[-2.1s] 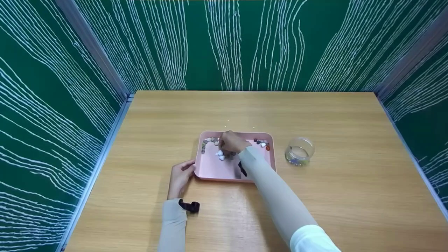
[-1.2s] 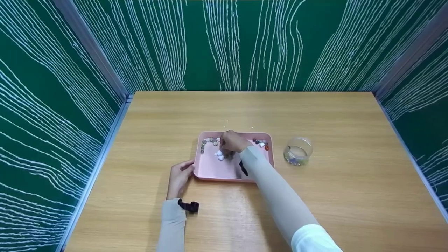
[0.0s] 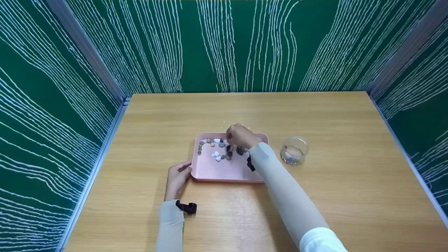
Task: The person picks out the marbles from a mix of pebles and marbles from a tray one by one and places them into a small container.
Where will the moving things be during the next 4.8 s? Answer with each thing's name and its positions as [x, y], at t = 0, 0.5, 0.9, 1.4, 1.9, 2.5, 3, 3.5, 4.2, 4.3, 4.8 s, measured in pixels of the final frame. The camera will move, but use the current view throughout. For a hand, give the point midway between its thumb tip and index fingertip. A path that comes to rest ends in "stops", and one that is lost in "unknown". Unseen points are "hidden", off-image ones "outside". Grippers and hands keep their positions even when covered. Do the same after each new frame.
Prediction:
small glass marble: [227, 139] [234, 136] [241, 135] [249, 134] [261, 131] [276, 132] [284, 136] [288, 141] [292, 144] [292, 144] hidden
right hand: [236, 140] [242, 137] [249, 135] [257, 136] [269, 133] [284, 134] [293, 138] [296, 142] [301, 145] stops

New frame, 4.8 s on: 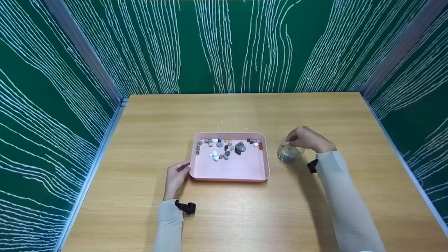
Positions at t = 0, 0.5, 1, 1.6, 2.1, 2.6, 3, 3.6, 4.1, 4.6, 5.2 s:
right hand: [297, 142] [296, 141] [295, 140] [286, 135] [270, 132] [255, 133] [246, 134] [225, 138] [214, 145] [209, 149] [207, 151]

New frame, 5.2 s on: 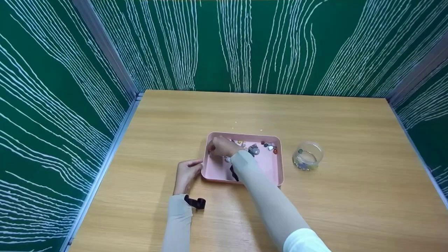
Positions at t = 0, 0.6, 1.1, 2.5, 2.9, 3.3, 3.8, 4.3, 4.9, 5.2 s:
greenish glass marble: hidden hidden hidden [223, 144] [228, 142] [237, 141] [252, 141] [265, 143] [284, 145] [294, 146]
right hand: [219, 152] [218, 155] [219, 156] [234, 146] [237, 144] [245, 144] [261, 143] [274, 145] [292, 146] [303, 147]

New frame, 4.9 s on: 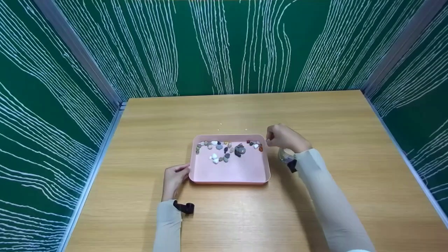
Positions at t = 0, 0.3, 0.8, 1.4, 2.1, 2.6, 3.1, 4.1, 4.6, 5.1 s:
greenish glass marble: [267, 141] [277, 142] [288, 143] [291, 143] hidden hidden hidden hidden hidden hidden
right hand: [276, 141] [285, 142] [297, 143] [301, 144] [299, 143] [298, 142] [291, 137] [256, 133] [236, 137] [222, 142]

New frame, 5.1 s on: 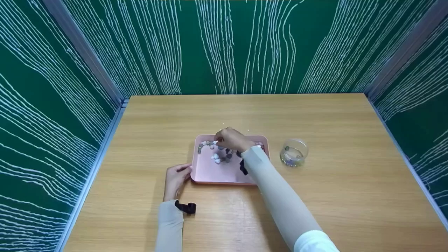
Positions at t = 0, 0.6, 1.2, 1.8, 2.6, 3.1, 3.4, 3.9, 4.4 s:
greenish glass marble: [199, 152] [199, 152] hidden hidden hidden [204, 150] [205, 149] [210, 146] [216, 143]
right hand: [224, 142] [213, 147] [209, 151] [208, 154] [211, 153] [215, 152] [216, 151] [220, 149] [226, 145]

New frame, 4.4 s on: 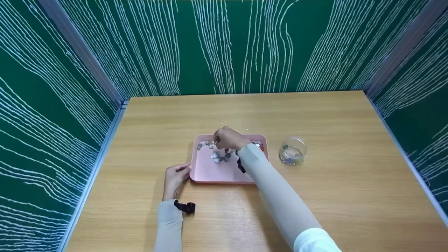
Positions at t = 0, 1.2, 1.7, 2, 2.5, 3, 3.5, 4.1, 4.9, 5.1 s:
greenish glass marble: [215, 143] [246, 139] [265, 137] [277, 139] [288, 142] [293, 145] [294, 144] hidden hidden hidden
right hand: [225, 144] [254, 140] [273, 138] [284, 139] [297, 142] [302, 145] [303, 145] [303, 145] [299, 142] [295, 140]

